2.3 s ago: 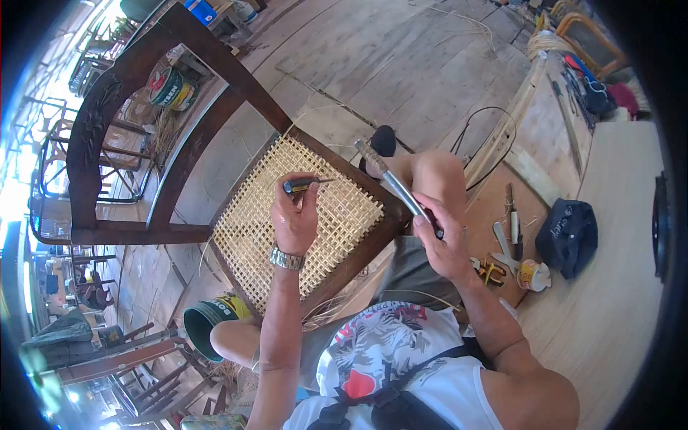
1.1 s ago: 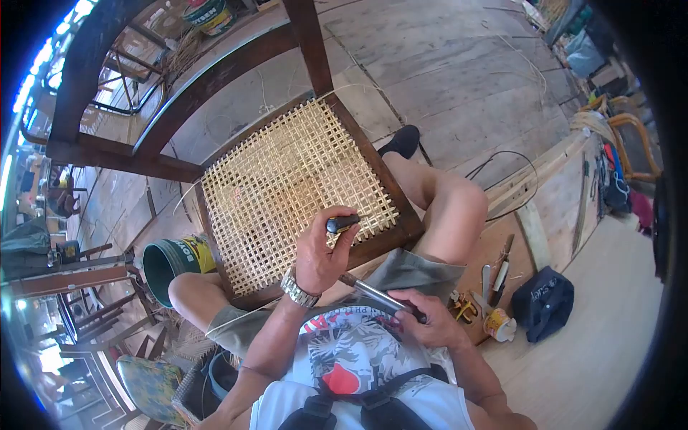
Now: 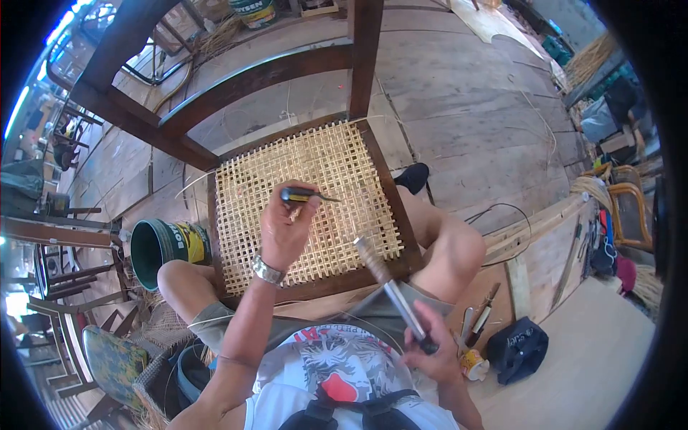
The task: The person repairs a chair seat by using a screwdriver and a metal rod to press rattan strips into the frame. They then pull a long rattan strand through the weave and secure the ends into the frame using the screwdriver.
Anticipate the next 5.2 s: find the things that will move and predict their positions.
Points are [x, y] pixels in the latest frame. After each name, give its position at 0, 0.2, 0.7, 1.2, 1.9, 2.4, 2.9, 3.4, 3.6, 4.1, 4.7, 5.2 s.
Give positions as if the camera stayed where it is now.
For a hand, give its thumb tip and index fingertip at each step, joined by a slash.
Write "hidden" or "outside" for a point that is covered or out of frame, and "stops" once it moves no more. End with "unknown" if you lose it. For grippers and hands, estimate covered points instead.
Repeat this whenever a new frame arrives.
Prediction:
black and yellow screwdriver: [305, 195] [278, 178] [333, 135] [343, 133] [350, 136] [356, 114] [352, 115] [351, 115] [344, 115] [353, 113] [355, 130] [361, 128]
metal rod tool: [394, 295] [391, 327] [428, 205] [391, 189] [383, 209] [418, 181] [390, 180] [410, 171] [397, 177] [417, 166] [430, 175] [405, 183]
left hand: [315, 200]/[307, 186] [289, 182]/[281, 170] [346, 140]/[336, 129] [352, 140]/[345, 125] [358, 145]/[352, 131] [365, 125]/[356, 112] [362, 126]/[354, 111] [360, 122]/[353, 108] [355, 122]/[347, 108] [360, 123]/[354, 108] [364, 138]/[357, 123] [367, 140]/[364, 123]
right hand: [399, 358]/[424, 300] [432, 403]/[421, 325] [431, 244]/[435, 222] [397, 219]/[399, 199] [401, 233]/[401, 213] [422, 213]/[426, 195] [398, 207]/[399, 189] [414, 199]/[418, 183] [401, 205]/[404, 189] [415, 197]/[419, 181] [433, 204]/[438, 187] [412, 210]/[411, 195]

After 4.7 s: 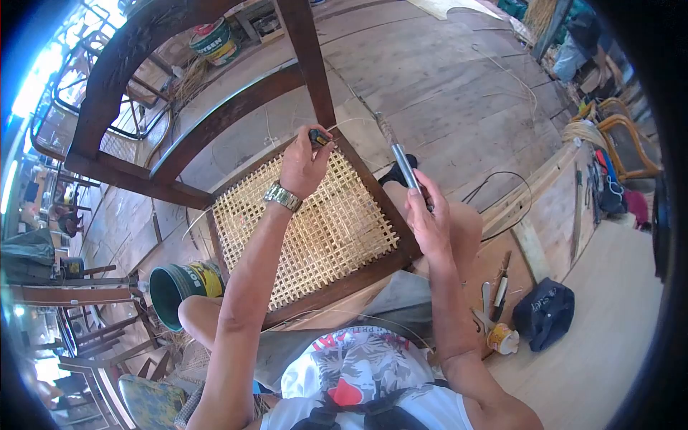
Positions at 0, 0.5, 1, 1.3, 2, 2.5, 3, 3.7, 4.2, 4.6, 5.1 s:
black and yellow screwdriver: [321, 140] [326, 137] [324, 144] [323, 138] [329, 148] [330, 152] [326, 152] [286, 158] [305, 134] [311, 138] [300, 146]
metal rod tool: [403, 162] [380, 176] [408, 166] [405, 167] [407, 176] [405, 177] [389, 189] [346, 243] [388, 183] [364, 175] [334, 220]
left hand: [332, 145]/[322, 133] [336, 146]/[328, 131] [336, 151]/[326, 138] [333, 147]/[324, 134] [339, 155]/[329, 142] [343, 161]/[333, 145] [338, 159]/[328, 145] [298, 161]/[287, 150] [319, 138]/[306, 129] [323, 144]/[315, 134] [310, 149]/[298, 141]
right hand: [412, 189]/[414, 172] [393, 200]/[390, 186] [415, 197]/[415, 180] [411, 195]/[413, 178] [409, 206]/[413, 190] [413, 208]/[416, 189] [399, 219]/[401, 199] [367, 271]/[365, 249] [392, 215]/[395, 198] [372, 203]/[373, 184] [354, 237]/[351, 217]

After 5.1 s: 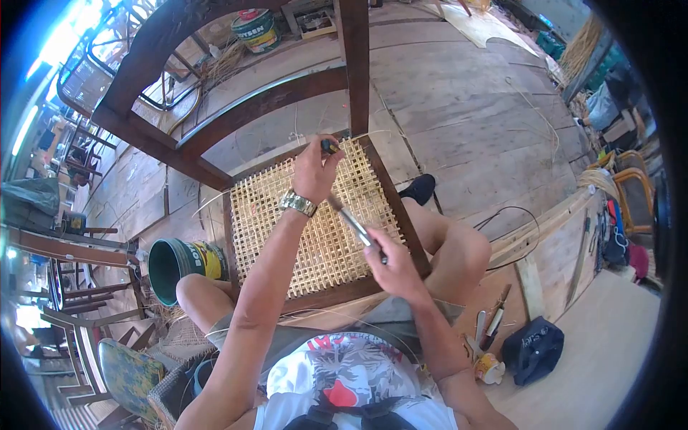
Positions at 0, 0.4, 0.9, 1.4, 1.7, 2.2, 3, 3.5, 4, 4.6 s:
metal rod tool: [354, 225] [344, 215] [364, 197] [356, 225] [350, 216] [360, 199] [413, 190] [360, 206] [341, 208] [353, 206]
left hand: [342, 152]/[331, 141] [340, 145]/[332, 135] [343, 138]/[334, 128] [346, 153]/[336, 142] [351, 154]/[343, 142] [346, 148]/[338, 138] [336, 147]/[326, 136] [347, 151]/[337, 141] [339, 147]/[331, 137] [340, 147]/[330, 137]
right hand: [370, 245]/[370, 224] [361, 232]/[359, 212] [372, 224]/[373, 207] [375, 243]/[375, 226] [366, 235]/[367, 219] [369, 223]/[372, 205] [412, 219]/[419, 201] [371, 229]/[378, 207] [350, 233]/[348, 215] [359, 235]/[364, 215]

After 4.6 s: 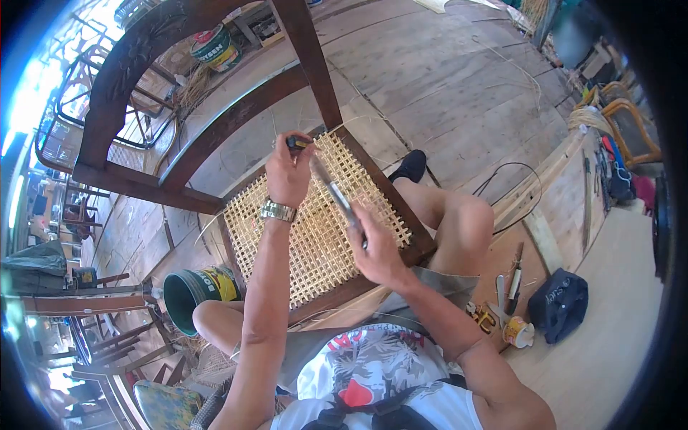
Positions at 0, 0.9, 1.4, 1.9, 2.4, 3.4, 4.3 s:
black and yellow screwdriver: [301, 144] [272, 157] [293, 156] [305, 150] [300, 155] [309, 155] [313, 132]
metal rod tool: [340, 200] [367, 191] [403, 213] [346, 205] [336, 239] [347, 232] [385, 158]
left hand: [314, 145]/[302, 137] [284, 153]/[272, 148] [306, 157]/[294, 150] [316, 155]/[306, 147] [315, 161]/[300, 152] [320, 161]/[308, 153] [323, 143]/[310, 135]
right hand: [353, 228]/[353, 207] [380, 222]/[386, 196] [413, 251]/[414, 224] [358, 229]/[356, 205] [359, 262]/[351, 240] [366, 251]/[360, 230] [396, 190]/[397, 172]

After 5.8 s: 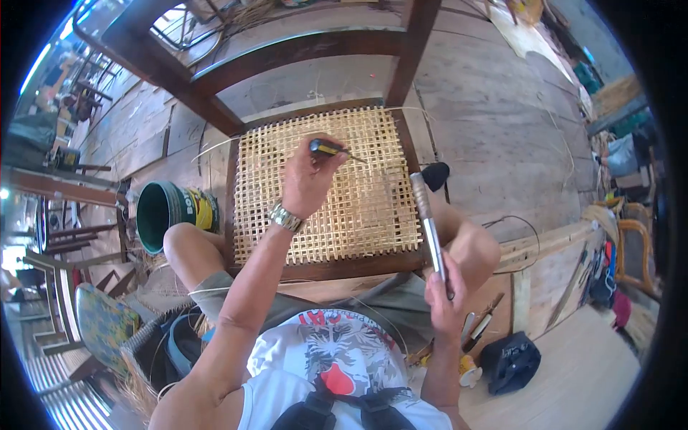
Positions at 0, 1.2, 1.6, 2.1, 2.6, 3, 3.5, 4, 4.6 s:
black and yellow screwdriver: [331, 149] [351, 133] [352, 126] [349, 107] [346, 102] [341, 98] [342, 90] [353, 95] [341, 106]
metal rod tool: [431, 236] [373, 220] [354, 221] [374, 185] [363, 192] [368, 180] [362, 179] [406, 146] [381, 170]
left hand: [344, 156]/[335, 141] [362, 145]/[353, 130] [362, 137]/[353, 123] [363, 116]/[351, 103] [361, 111]/[351, 100] [357, 107]/[343, 95] [356, 97]/[343, 88] [363, 104]/[352, 91] [351, 114]/[343, 103]
right hand: [434, 274]/[438, 252] [378, 242]/[384, 217] [363, 246]/[365, 221] [379, 219]/[386, 196] [368, 223]/[373, 199] [372, 211]/[379, 186] [368, 206]/[376, 184] [398, 176]/[411, 157] [373, 202]/[389, 179]

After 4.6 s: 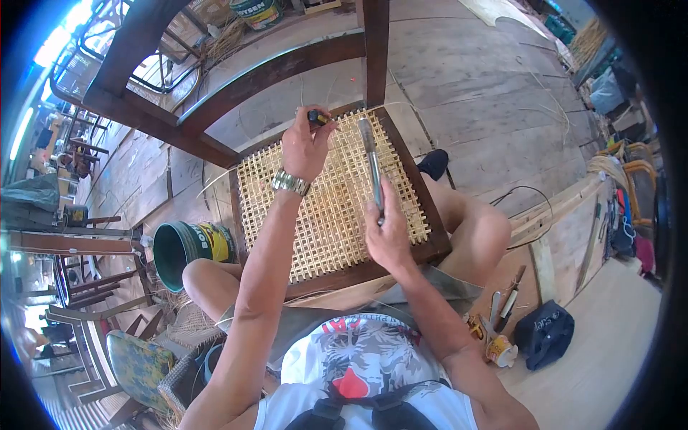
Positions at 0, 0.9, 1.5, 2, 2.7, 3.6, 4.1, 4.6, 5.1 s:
black and yellow screwdriver: [321, 118] [319, 115] [317, 117] [322, 116] [328, 132] [325, 137] [332, 133] [318, 120] [323, 127]
metal rod tool: [373, 171] [360, 177] [341, 199] [413, 160] [361, 206] [392, 196] [362, 195] [363, 177] [352, 183]
left hand: [332, 124]/[322, 114] [334, 119]/[321, 110] [332, 122]/[319, 113] [337, 121]/[325, 113] [341, 135]/[330, 125] [337, 140]/[326, 129] [346, 136]/[337, 125] [333, 121]/[321, 113] [339, 128]/[327, 121]
right hand: [371, 203]/[382, 177] [370, 206]/[374, 181] [355, 223]/[355, 198] [414, 191]/[421, 172] [373, 233]/[375, 211] [400, 227]/[404, 205] [367, 225]/[374, 202] [366, 211]/[374, 186] [359, 217]/[359, 194]

